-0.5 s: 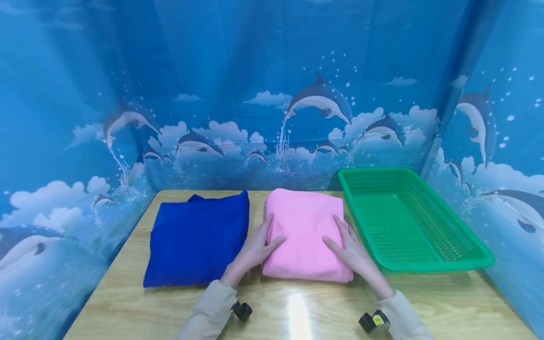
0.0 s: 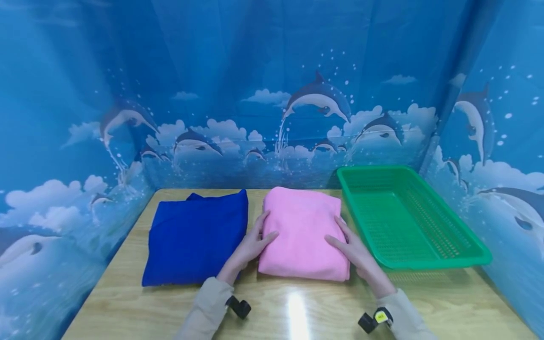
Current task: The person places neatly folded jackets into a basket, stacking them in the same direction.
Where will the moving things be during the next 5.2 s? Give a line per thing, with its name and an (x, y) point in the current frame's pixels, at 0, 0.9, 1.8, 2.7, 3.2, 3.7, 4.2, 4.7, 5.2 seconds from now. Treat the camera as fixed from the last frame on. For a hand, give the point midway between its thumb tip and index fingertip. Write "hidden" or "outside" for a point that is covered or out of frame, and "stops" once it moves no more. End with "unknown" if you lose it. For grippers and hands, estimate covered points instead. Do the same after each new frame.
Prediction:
folded pink jacket: (303, 232) (300, 234) (304, 212) (382, 187) (418, 196) (413, 211) (407, 212) (400, 216) (394, 218)
left hand: (272, 220) (266, 221) (264, 201) (333, 180) (373, 191) (377, 202) (375, 208) (388, 221) (375, 224)
right hand: (331, 226) (329, 225) (342, 198) (423, 171) (458, 179) unknown

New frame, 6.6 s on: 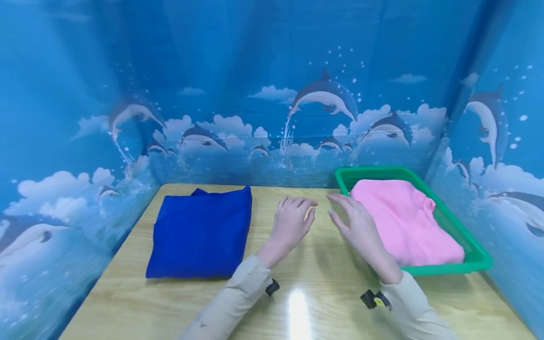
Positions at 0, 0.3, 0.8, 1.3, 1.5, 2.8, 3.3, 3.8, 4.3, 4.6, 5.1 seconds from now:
folded blue jacket: (201, 233) (201, 233) (201, 233) (201, 234) (201, 234) (217, 237) (230, 237) (244, 238) (255, 238) (263, 238) (275, 239)
left hand: (314, 207) (281, 203) (217, 205) (174, 220) (174, 222) (191, 226) (204, 225) (218, 224) (231, 223) (238, 223) (250, 225)
right hand: (329, 203) (301, 205) (255, 221) (225, 232) (223, 237) (241, 243) unknown

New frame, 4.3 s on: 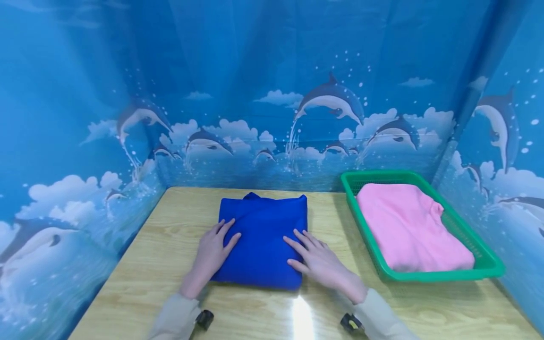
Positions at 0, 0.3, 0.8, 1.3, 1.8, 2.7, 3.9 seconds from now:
folded blue jacket: (261, 242) (269, 242) (280, 243) (281, 243) (280, 243) (281, 242) (293, 230)
left hand: (236, 227) (244, 227) (256, 228) (255, 228) (243, 228) (245, 225) (252, 210)
right hand: (286, 249) (293, 250) (306, 252) (310, 250) (317, 240) (324, 230) (342, 210)

